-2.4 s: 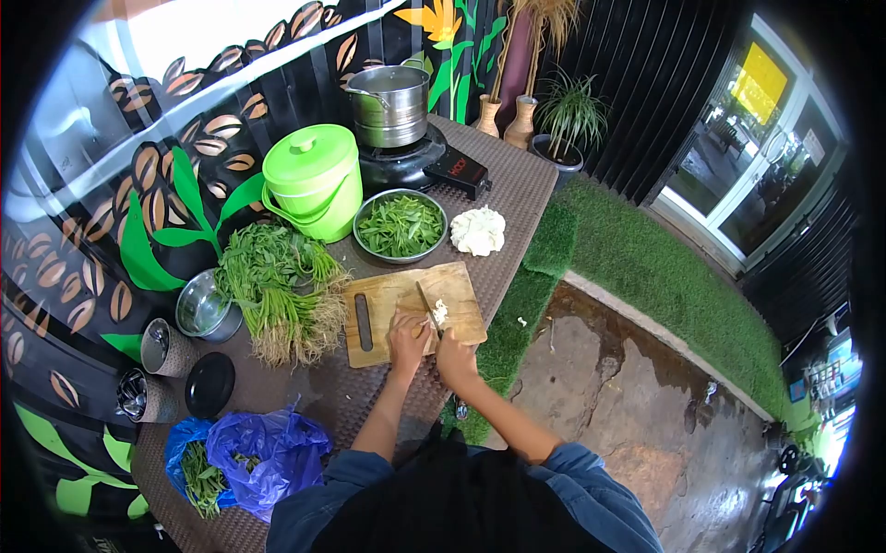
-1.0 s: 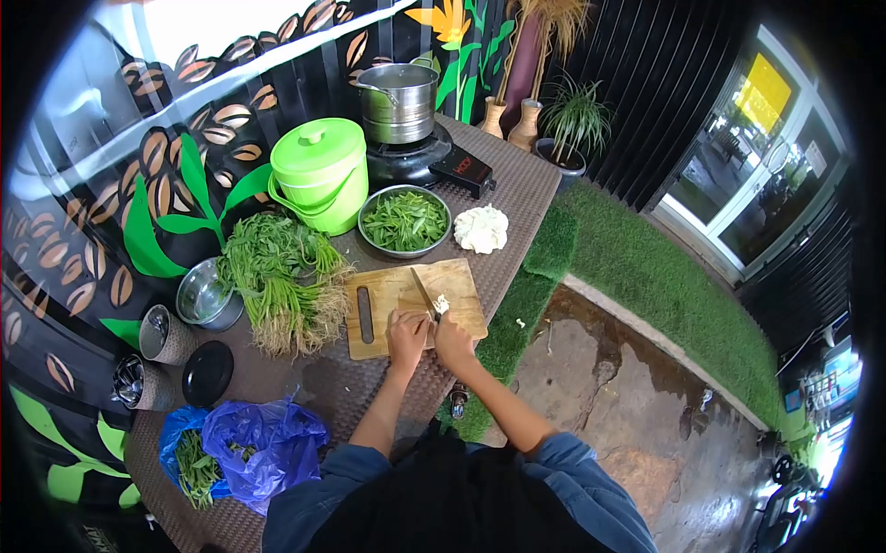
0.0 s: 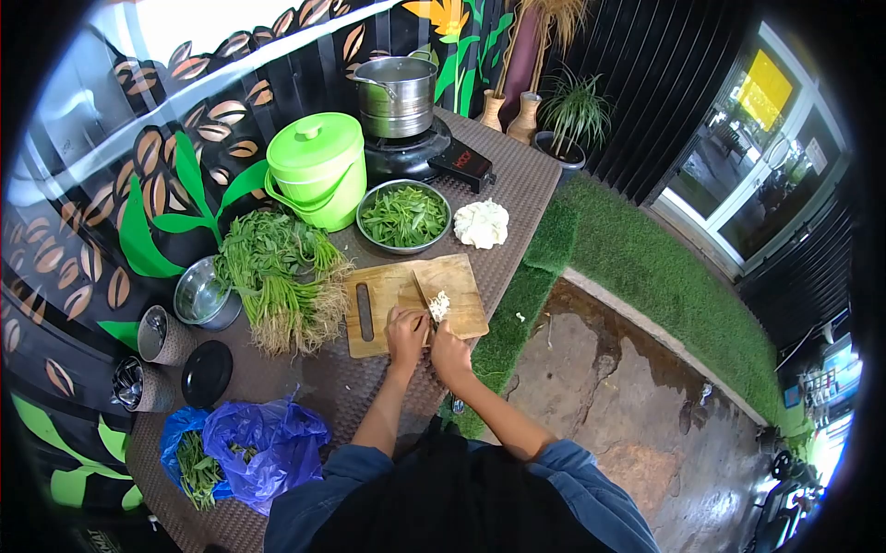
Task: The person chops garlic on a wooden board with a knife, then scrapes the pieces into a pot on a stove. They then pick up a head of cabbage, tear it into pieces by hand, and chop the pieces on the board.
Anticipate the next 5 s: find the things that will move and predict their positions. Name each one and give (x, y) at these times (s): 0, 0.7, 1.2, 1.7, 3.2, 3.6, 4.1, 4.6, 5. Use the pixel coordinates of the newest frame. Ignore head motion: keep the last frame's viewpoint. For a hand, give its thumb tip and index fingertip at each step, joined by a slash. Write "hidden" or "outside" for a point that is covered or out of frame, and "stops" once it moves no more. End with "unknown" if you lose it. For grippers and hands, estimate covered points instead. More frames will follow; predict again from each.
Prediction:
black-handled kitchen knife: (429, 307) (427, 305) (427, 305) (425, 302) (422, 304) (432, 306) (436, 305) (460, 304) (455, 311)
left hand: (425, 313)/(424, 312) (423, 314)/(421, 312) (423, 313)/(422, 312) (421, 316)/(420, 314) (421, 314)/(404, 309) (419, 313)/(409, 315) (423, 315)/(419, 311) (424, 316)/(441, 293) (432, 317)/(437, 300)
right hand: (435, 333)/(445, 328) (433, 326)/(442, 323) (431, 326)/(443, 325) (428, 320)/(439, 318) (428, 326)/(439, 323) (440, 319)/(447, 319) (452, 322)/(464, 315) (463, 323)/(473, 324) (455, 330)/(466, 329)

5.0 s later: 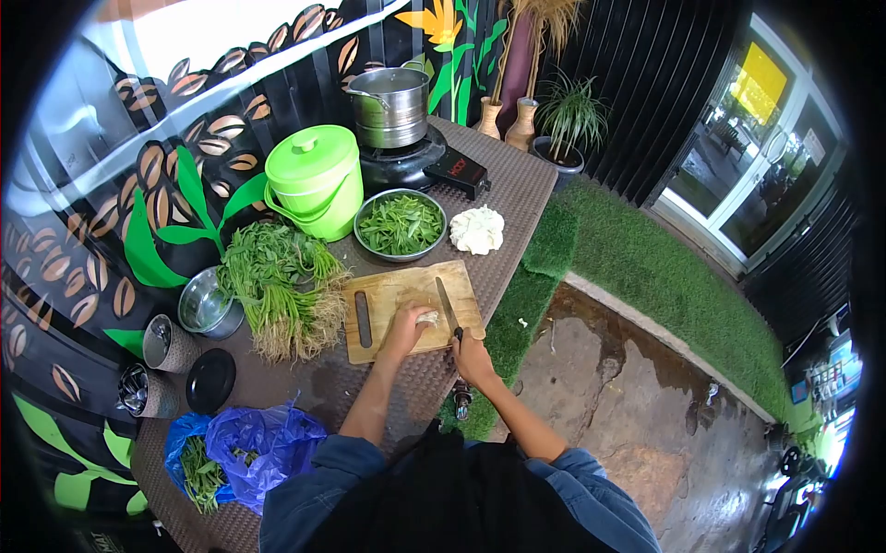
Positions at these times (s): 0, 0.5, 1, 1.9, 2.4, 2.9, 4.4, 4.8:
black-handled kitchen knife: (451, 317) (440, 310) (439, 316) (435, 314) (433, 310) (436, 312) (428, 311) (428, 313)
right hand: (452, 335)/(463, 334) (444, 329)/(455, 323) (445, 338)/(455, 335) (444, 343)/(452, 335) (441, 335)/(449, 329) (445, 332)/(453, 327) (437, 334)/(443, 329) (439, 338)/(446, 333)

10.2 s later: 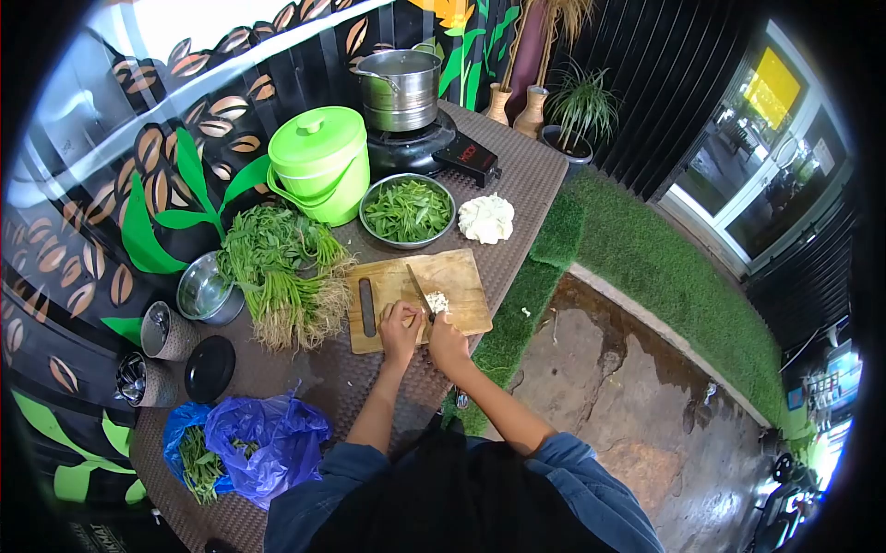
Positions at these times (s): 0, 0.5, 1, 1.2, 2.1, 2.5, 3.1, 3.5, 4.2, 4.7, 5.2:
left hand: (419, 310)/(411, 308) (417, 309)/(409, 308) (419, 309)/(412, 310) (420, 309)/(412, 309) (413, 302)/(417, 292) (414, 303)/(412, 295) (418, 301)/(414, 296) (417, 292)/(416, 290) (415, 297)/(415, 294) (413, 312)/(415, 297) (421, 308)/(419, 303)

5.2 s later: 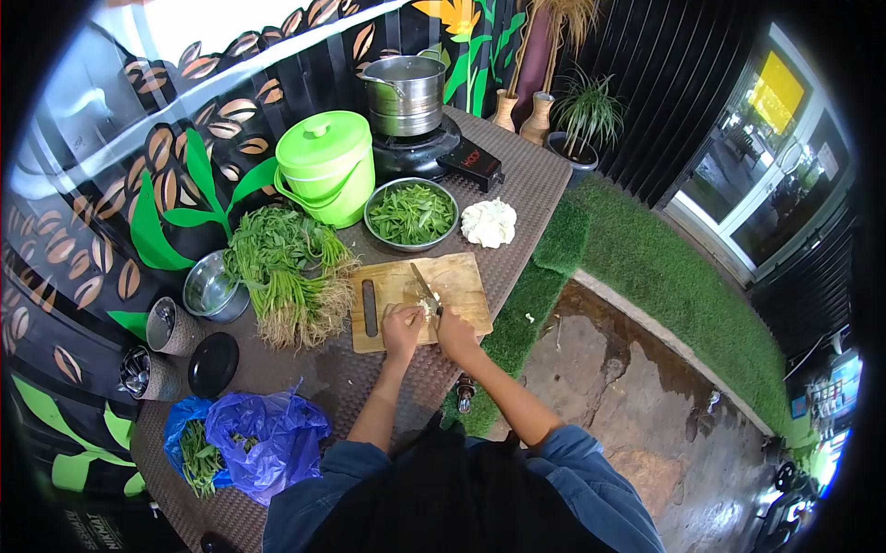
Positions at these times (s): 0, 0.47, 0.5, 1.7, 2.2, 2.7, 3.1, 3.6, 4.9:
black-handled kitchen knife: (431, 296) (427, 298) (428, 298) (424, 304) (422, 301) (427, 297) (442, 298) (432, 302) (458, 324)
left hand: (422, 309)/(420, 305) (421, 310)/(421, 306) (421, 310)/(421, 305) (418, 310)/(417, 305) (415, 307)/(415, 304) (412, 309)/(415, 303) (415, 305)/(418, 296) (422, 307)/(426, 299) (442, 299)/(414, 273)
right hand: (436, 318)/(446, 315) (432, 320)/(443, 318) (433, 318)/(444, 316) (426, 326)/(438, 325) (424, 321)/(437, 322) (432, 310)/(444, 308) (444, 318)/(457, 320) (441, 327)/(449, 324) (472, 327)/(476, 344)

